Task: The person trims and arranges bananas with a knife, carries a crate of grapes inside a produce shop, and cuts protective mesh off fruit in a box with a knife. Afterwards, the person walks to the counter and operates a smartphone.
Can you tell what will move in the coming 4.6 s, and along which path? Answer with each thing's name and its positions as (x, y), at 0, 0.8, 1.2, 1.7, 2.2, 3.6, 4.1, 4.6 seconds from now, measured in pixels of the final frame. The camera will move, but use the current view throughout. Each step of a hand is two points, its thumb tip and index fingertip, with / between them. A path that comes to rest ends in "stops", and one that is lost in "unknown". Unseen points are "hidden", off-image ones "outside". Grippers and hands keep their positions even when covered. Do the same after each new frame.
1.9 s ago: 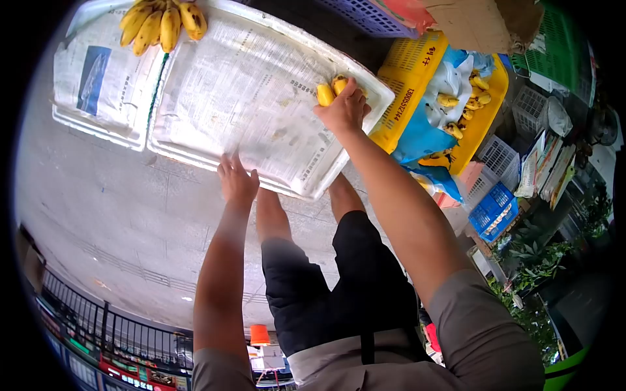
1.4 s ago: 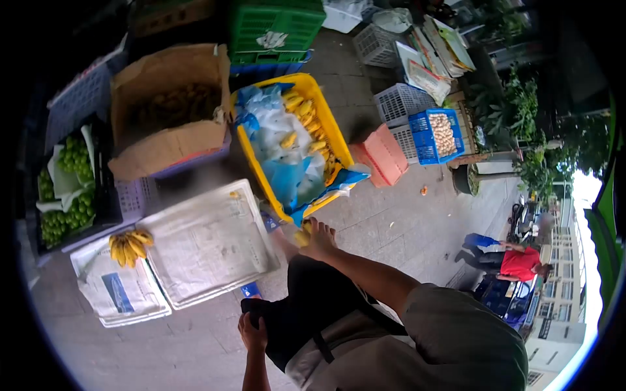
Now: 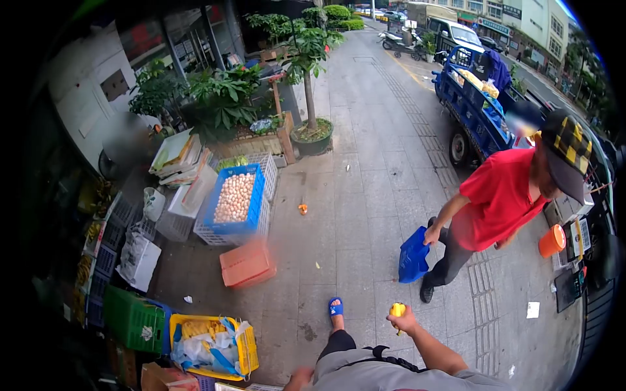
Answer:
small pair of spotted bananas: (397, 312) (438, 237) (466, 250) (475, 263) (508, 261) hidden hidden hidden
left hand: (318, 370)/(314, 368) (328, 227)/(324, 227) (373, 215)/(368, 215) (436, 182)/(432, 182) (487, 183)/(484, 181) (560, 234)/(557, 235) (527, 238)/(527, 243) (523, 272)/(523, 275)
right hand: (387, 319)/(405, 306) (435, 229)/(435, 235) (470, 241)/(466, 248) (480, 255)/(475, 263) (518, 266)/(512, 263) (499, 241)/(494, 245) (489, 242)/(485, 244) (448, 255)/(447, 255)

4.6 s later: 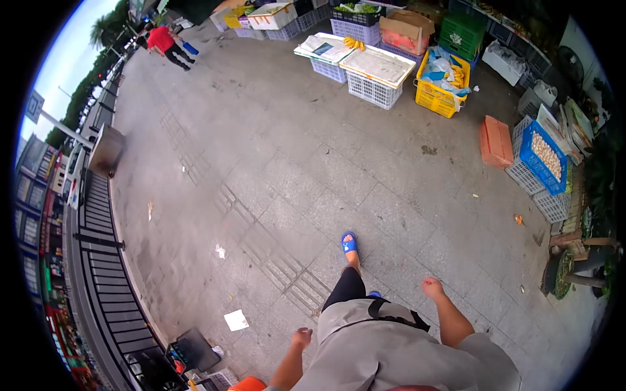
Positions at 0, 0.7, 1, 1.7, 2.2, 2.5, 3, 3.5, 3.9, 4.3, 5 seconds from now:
fan-shaped yellow banana bunch: hidden hidden hidden (457, 67) (457, 67) (457, 67) (458, 79) (456, 75) (454, 69) (448, 64) (378, 50)
left hand: (312, 329)/(307, 329) (338, 131)/(335, 135) (372, 135)/(366, 142) (399, 49)/(397, 54) (428, 62)/(424, 62) (441, 82)/(432, 83) (436, 74)/(430, 74) (429, 70)/(426, 70) (429, 70)/(425, 70) (430, 69)/(425, 70) (389, 72)/(381, 70)
right hand: (421, 283)/(421, 283) (432, 227)/(432, 231) (459, 151)/(458, 155) (470, 92)/(470, 96) (462, 76)/(463, 80) (462, 74)/(464, 76) (462, 71)/(460, 74) (460, 69)/(459, 71) (458, 65)/(457, 68) (448, 64)/(451, 66) (382, 46)/(378, 49)

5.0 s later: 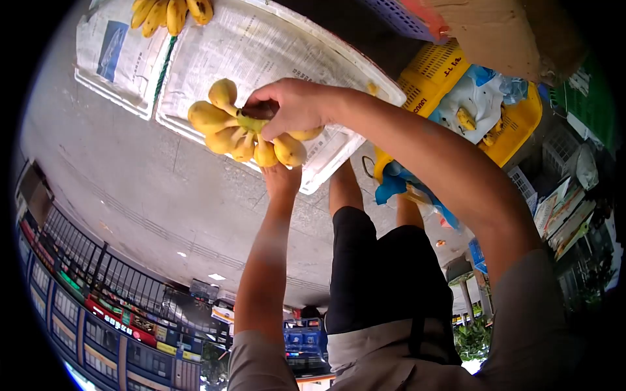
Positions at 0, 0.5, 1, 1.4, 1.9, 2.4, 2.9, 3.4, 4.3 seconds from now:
fan-shaped yellow banana bunch: (249, 127) (246, 58) (239, 53) stops
white foam wrapping sheet: (469, 108) (469, 108) (469, 108) (469, 108) (469, 108) (464, 110) (412, 125) (395, 153) (386, 163)
blue plastic liner: (475, 54) (475, 54) (475, 54) (475, 54) (475, 54) (475, 54) (475, 54) (475, 54) (444, 22)
left hand: (299, 154)/(275, 140) (295, 143)/(250, 121) (300, 142)/(257, 121) (352, 167)/(329, 148) (406, 223)/(401, 209) (404, 222)/(398, 210) (406, 219)/(402, 210) (447, 197)/(458, 185) (486, 25)/(497, 17)
right hand: (265, 137)/(249, 113) (236, 38)/(229, 25) (400, 129)/(402, 116) (494, 160)/(494, 159) (489, 127)/(495, 134) (485, 106)/(493, 108) (412, 170)/(414, 162) (412, 195)/(413, 187) (514, 102)/(518, 97)

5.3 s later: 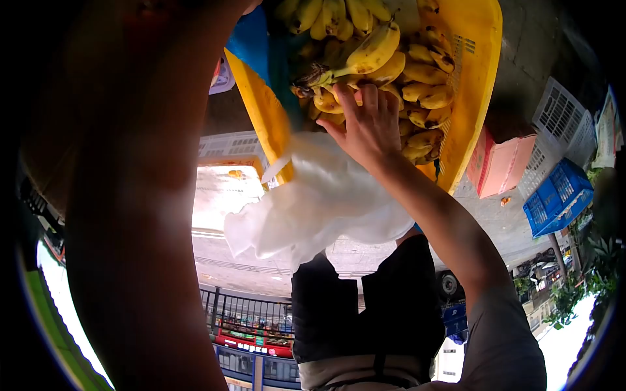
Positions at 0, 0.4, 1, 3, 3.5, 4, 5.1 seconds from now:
banana bunch with dark bruises: (357, 68) (351, 71) (235, 243) (212, 192) stops
splayed bright yellow banana bunch: (337, 15) (337, 15) (337, 15) hidden hidden (347, 85) (232, 225)
blue plastic liner: (252, 39) (266, 59) (232, 104) stops
left hand: outside outside (294, 274)/(275, 252) unknown
right hand: (331, 119)/(337, 85) (324, 91)/(326, 61) (239, 280)/(225, 271) unknown

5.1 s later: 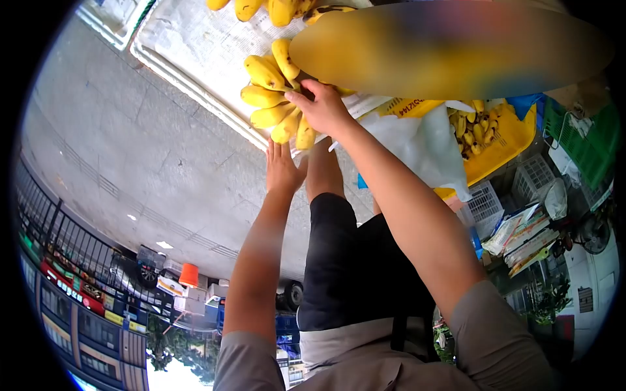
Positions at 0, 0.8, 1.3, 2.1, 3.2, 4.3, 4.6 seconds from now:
compact yellow banana bunch: (470, 103) (470, 103) (465, 103) (463, 104) (366, 146) (195, 72) (195, 72)
left hand: (306, 157)/(283, 132) (388, 210)/(382, 195) (375, 203)/(373, 189) (372, 205)/(366, 194) (350, 213)/(341, 201) (358, 213)/(352, 201) (370, 212)/(367, 202)
right hand: (283, 101)/(291, 93) (500, 130)/(499, 127) (475, 73)/(468, 81) (473, 92)/(473, 89) (387, 178)/(389, 147) (454, 131)/(457, 118) (495, 140)/(491, 143)

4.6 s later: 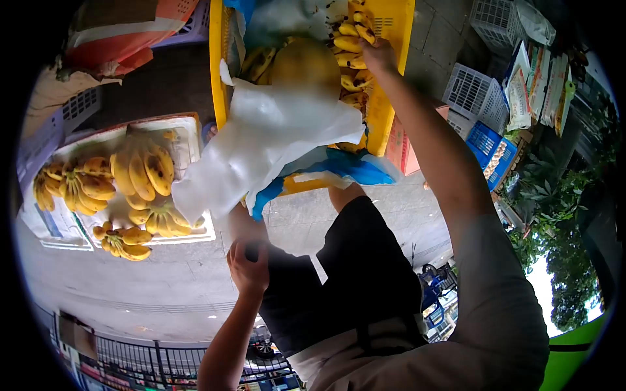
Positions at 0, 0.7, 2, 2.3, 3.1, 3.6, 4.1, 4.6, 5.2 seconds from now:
large brown-spotted banana bunch: (354, 41) (344, 29) (374, 240) (360, 269) (105, 301) (73, 261) (71, 235) stops
left hand: (261, 247)/(253, 241) (261, 233)/(247, 228) (247, 271)/(238, 264) (237, 311)/(230, 305) (161, 313)/(163, 308) (164, 316)/(166, 312) (163, 314)/(163, 310) (143, 303)/(144, 300) (251, 279)/(240, 265)
right hand: (357, 36)/(366, 40) (343, 28)/(370, 18) (391, 258)/(403, 244) (362, 275)/(377, 267) (116, 316)/(112, 308) (70, 269)/(69, 251) (63, 229)/(69, 224) (75, 249)/(74, 236) (298, 181)/(307, 168)

